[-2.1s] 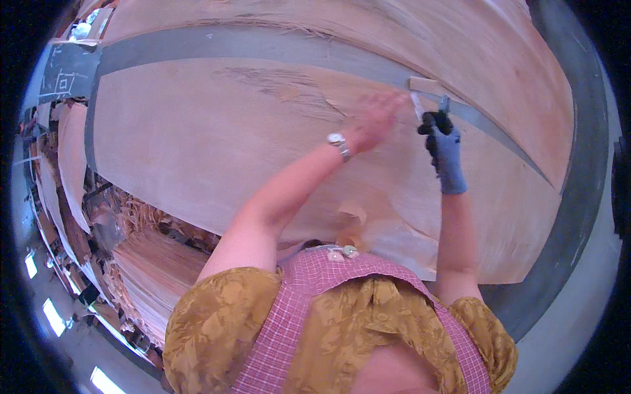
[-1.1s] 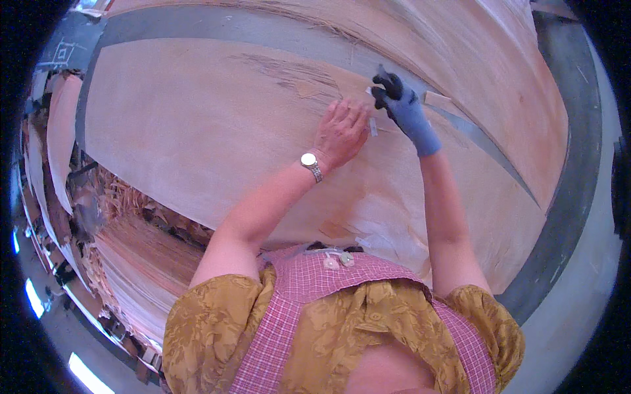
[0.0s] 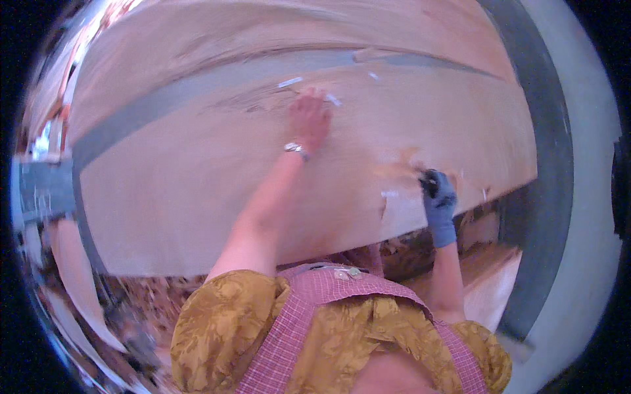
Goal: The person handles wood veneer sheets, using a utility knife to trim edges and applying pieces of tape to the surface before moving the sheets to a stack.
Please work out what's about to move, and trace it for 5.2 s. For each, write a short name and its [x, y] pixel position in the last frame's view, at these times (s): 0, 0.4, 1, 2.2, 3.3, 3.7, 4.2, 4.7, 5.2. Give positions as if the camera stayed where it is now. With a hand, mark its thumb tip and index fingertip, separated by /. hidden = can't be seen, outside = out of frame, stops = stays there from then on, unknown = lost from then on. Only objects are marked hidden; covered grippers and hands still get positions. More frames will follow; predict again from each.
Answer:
large wood veneer sheet: [315, 163] [315, 163] [315, 163] [315, 163] [144, 215] [93, 280] [149, 298] [173, 304] [155, 323]
utility knife: [426, 177] [349, 275] [273, 345] hidden hidden hidden hidden hidden [128, 298]
long thin bamboo stick: hidden [437, 355] [437, 355] [305, 382] [198, 271] [178, 271] [131, 280] [131, 270] hidden
curled veneer scrap: [404, 165] [385, 278] hidden hidden hidden hidden hidden hidden hidden
left hand: [325, 113]/[321, 93] [224, 191]/[212, 171] [203, 188]/[192, 172] [119, 236]/[114, 218] [99, 181]/[101, 174] [88, 262]/[89, 251] [150, 334]/[154, 332] [166, 326]/[172, 326] [140, 324]/[145, 319]
right hand: [426, 187]/[431, 176] [374, 309]/[387, 307] [271, 347]/[274, 348] [209, 368]/[212, 371] [133, 291]/[133, 291] [124, 291]/[125, 288] [120, 284]/[125, 282] [116, 273]/[124, 282] [120, 290]/[127, 288]

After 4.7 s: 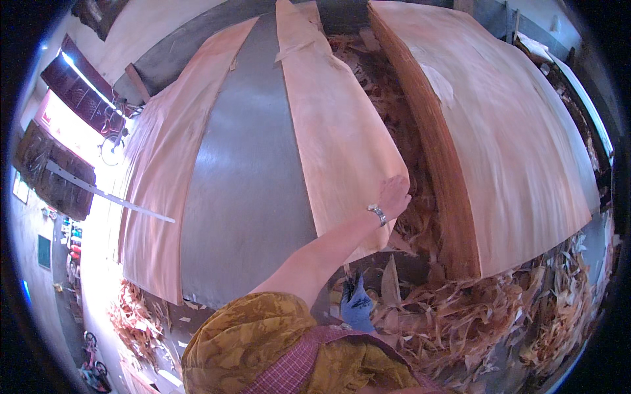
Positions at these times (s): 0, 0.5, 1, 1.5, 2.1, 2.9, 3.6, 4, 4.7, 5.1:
large wood veneer sheet: [335, 123] [339, 113] [432, 102] [532, 116] [546, 113] [544, 128] [533, 170] [529, 184] [534, 193] [538, 158]
utility knife: hidden [367, 245] [520, 226] [586, 202] [599, 188] [582, 208] [574, 216] [575, 219] [574, 224] hidden
left hand: [408, 196]/[404, 185] [382, 187]/[377, 185] [352, 247]/[328, 245] [424, 210]/[430, 208] [482, 216]/[480, 217] [490, 239]/[488, 242] [477, 250]/[466, 253] [468, 259]/[466, 264] [444, 269]/[446, 274] [474, 263]/[465, 266]
right hand: [346, 289]/[358, 274] [353, 252]/[354, 246] [519, 239]/[514, 227] [582, 200]/[581, 211] [596, 190]/[593, 189] [580, 209]/[578, 207] [573, 218]/[574, 212] [573, 220]/[574, 214] [572, 225]/[575, 221] [573, 238]/[578, 230]

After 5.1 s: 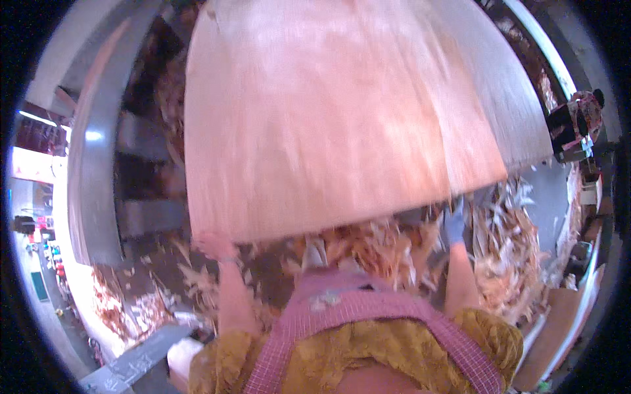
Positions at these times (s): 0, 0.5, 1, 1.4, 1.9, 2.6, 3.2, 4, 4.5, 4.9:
large wood veneer sheet: [325, 89] [319, 60] [319, 60] [319, 60] [319, 60] [319, 60] [319, 60] [319, 60] [223, 83] [230, 56]
utility knife: hidden hidden hidden hidden hidden [376, 225] [334, 260] [337, 219] [308, 218] [192, 114]
long thin bamboo stick: hidden [456, 197] [483, 197] [466, 154] [396, 78] [258, 93] [278, 100] [343, 59] [366, 85] [351, 63]
left hand: [212, 232]/[203, 233] [330, 207]/[319, 182] [330, 210]/[319, 184] [320, 202]/[312, 187] [331, 199]/[320, 190] [322, 190]/[313, 176] [242, 235]/[234, 217] [191, 170]/[185, 163] [187, 124]/[186, 124] [184, 113]/[184, 118]
right hand: [448, 207]/[463, 195] [467, 217]/[472, 218] [496, 255]/[498, 256] [488, 270]/[490, 270] [449, 236]/[450, 238] [369, 228]/[375, 230] [327, 259]/[333, 263] [325, 217]/[333, 224] [299, 221]/[310, 214] [183, 123]/[198, 112]

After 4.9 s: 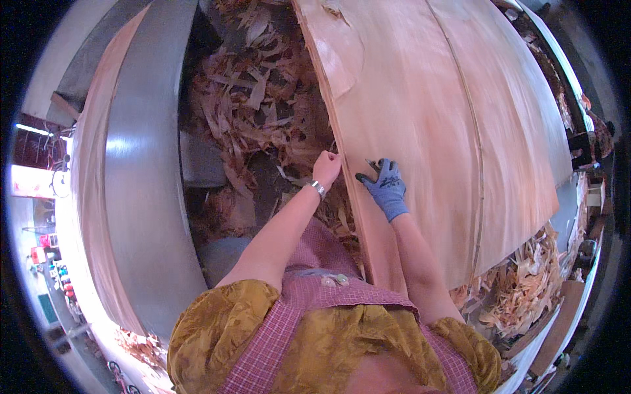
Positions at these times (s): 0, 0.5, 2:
large wood veneer sheet: [434, 108] [411, 77] [368, 8]
utility knife: [376, 166] [405, 167] [370, 26]
left hand: [339, 156]/[333, 161] [344, 91]/[338, 100] [345, 18]/[335, 12]
right hand: [361, 177]/[382, 164] [393, 174]/[398, 177] [364, 28]/[371, 29]

